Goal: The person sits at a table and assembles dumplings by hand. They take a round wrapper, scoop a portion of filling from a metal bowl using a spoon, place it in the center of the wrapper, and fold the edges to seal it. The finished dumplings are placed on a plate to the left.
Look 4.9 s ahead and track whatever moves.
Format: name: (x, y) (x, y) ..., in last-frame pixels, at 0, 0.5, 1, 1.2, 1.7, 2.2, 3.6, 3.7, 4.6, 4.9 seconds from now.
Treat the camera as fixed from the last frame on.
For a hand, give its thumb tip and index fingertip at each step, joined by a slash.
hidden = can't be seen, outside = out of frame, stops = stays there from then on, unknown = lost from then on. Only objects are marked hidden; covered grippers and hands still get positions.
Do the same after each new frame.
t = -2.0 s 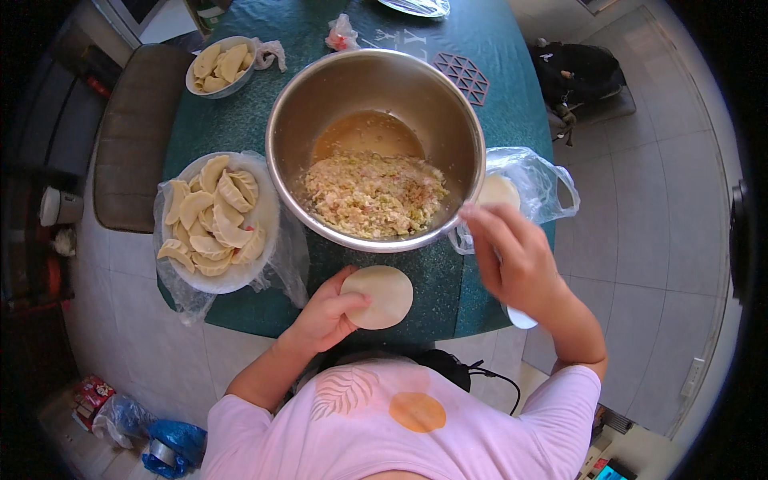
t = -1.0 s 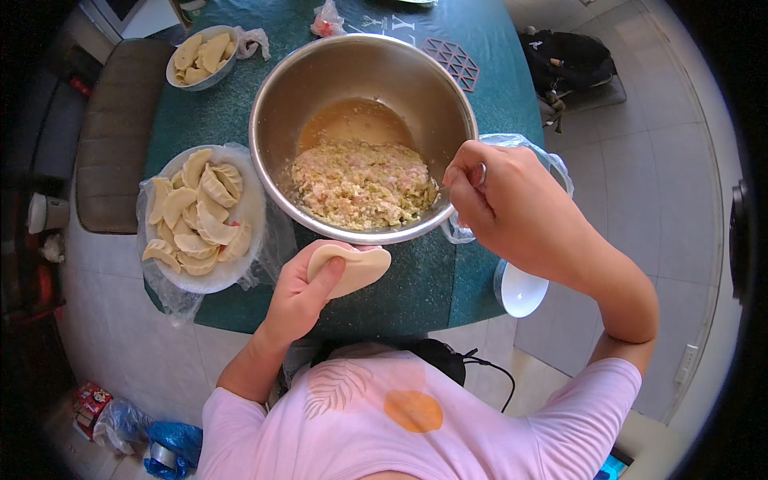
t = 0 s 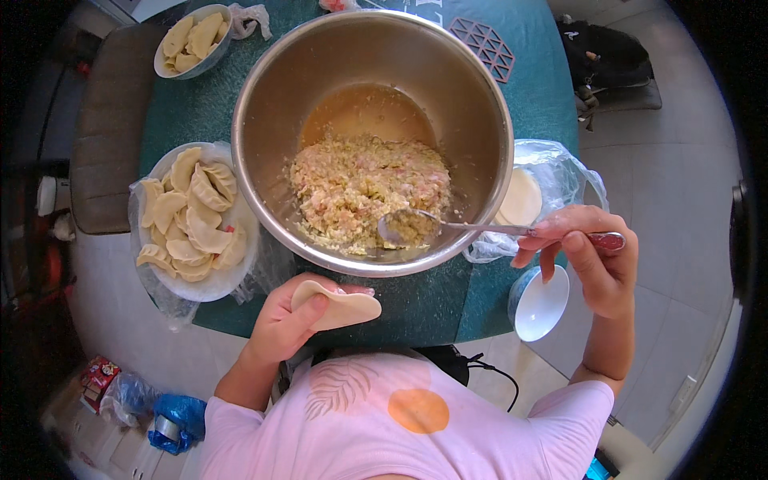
long metal spoon: (486, 228) (493, 233) (494, 210) (480, 226) (447, 232) (429, 260) (407, 241) (410, 248) (394, 241) (387, 225)
left hand: (321, 300)/(337, 291) (319, 292)/(339, 268) (318, 292)/(338, 271) (318, 292)/(334, 267) (314, 294)/(330, 268) (310, 295)/(324, 271) (310, 294)/(324, 271) (305, 295)/(318, 276) (304, 297)/(318, 281) (308, 299)/(321, 284)
right hand: (567, 240)/(542, 229) (574, 233)/(552, 232) (551, 213)/(533, 212) (556, 229)/(531, 229) (501, 261)/(485, 242) (484, 295)/(470, 275) (455, 282)/(443, 254) (467, 289)/(458, 264) (433, 287)/(425, 262) (419, 266)/(415, 242)

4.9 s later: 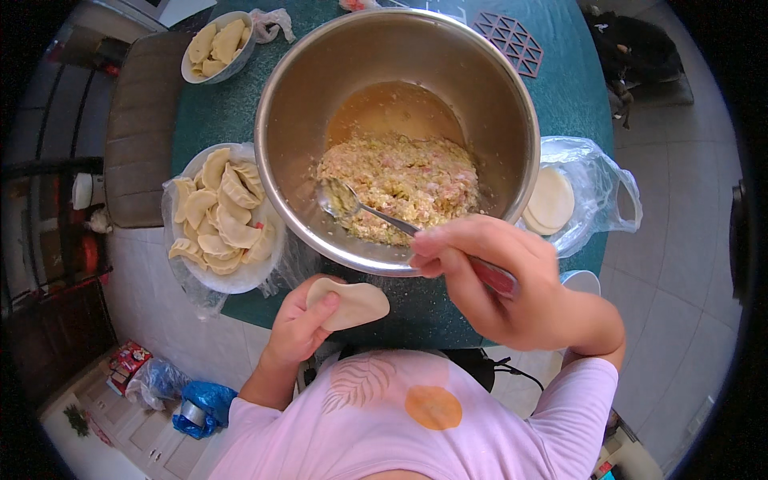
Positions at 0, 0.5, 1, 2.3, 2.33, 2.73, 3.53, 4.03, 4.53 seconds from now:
round dumpling wrapper: (348, 304) (349, 304) (350, 307) (364, 305) (364, 305) (348, 308) stops
long metal spoon: (402, 226) (424, 230) (443, 245) (502, 216) (496, 214) (505, 227) (494, 241) (518, 220) (502, 228)
left hand: (331, 295)/(345, 281) (329, 296)/(343, 282) (331, 299)/(346, 285) (347, 298)/(360, 282) (345, 299)/(360, 284) (333, 300)/(346, 287) stops
right hand: (434, 268)/(428, 243) (459, 272)/(447, 251) (482, 284)/(467, 260) (527, 230)/(533, 221) (518, 221)/(521, 216) (543, 245)/(529, 239) (535, 252)/(514, 251) (557, 237)/(548, 232) (551, 244)/(535, 240)

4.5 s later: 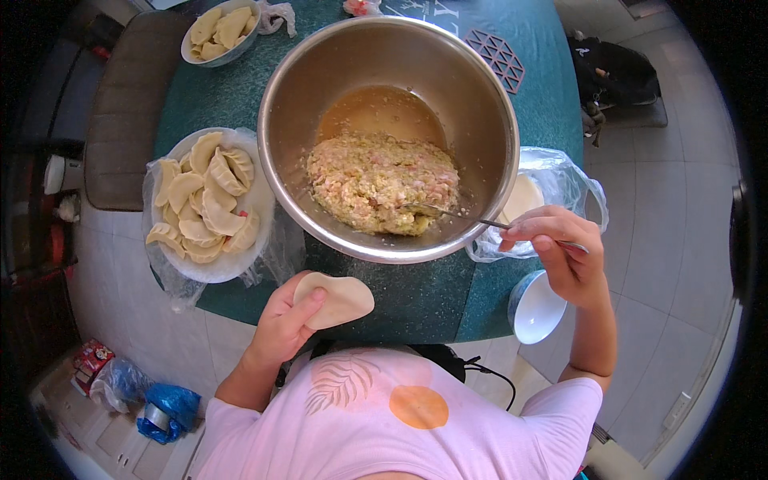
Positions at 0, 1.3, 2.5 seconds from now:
round dumpling wrapper: (334, 300) (386, 206) (400, 195)
long metal spoon: (486, 222) (518, 170) (511, 275)
left hand: (318, 291)/(331, 278) (344, 172)/(393, 158) (359, 159)/(409, 148)
right hand: (530, 237)/(516, 233) (623, 136)/(588, 148) (528, 370)/(539, 350)

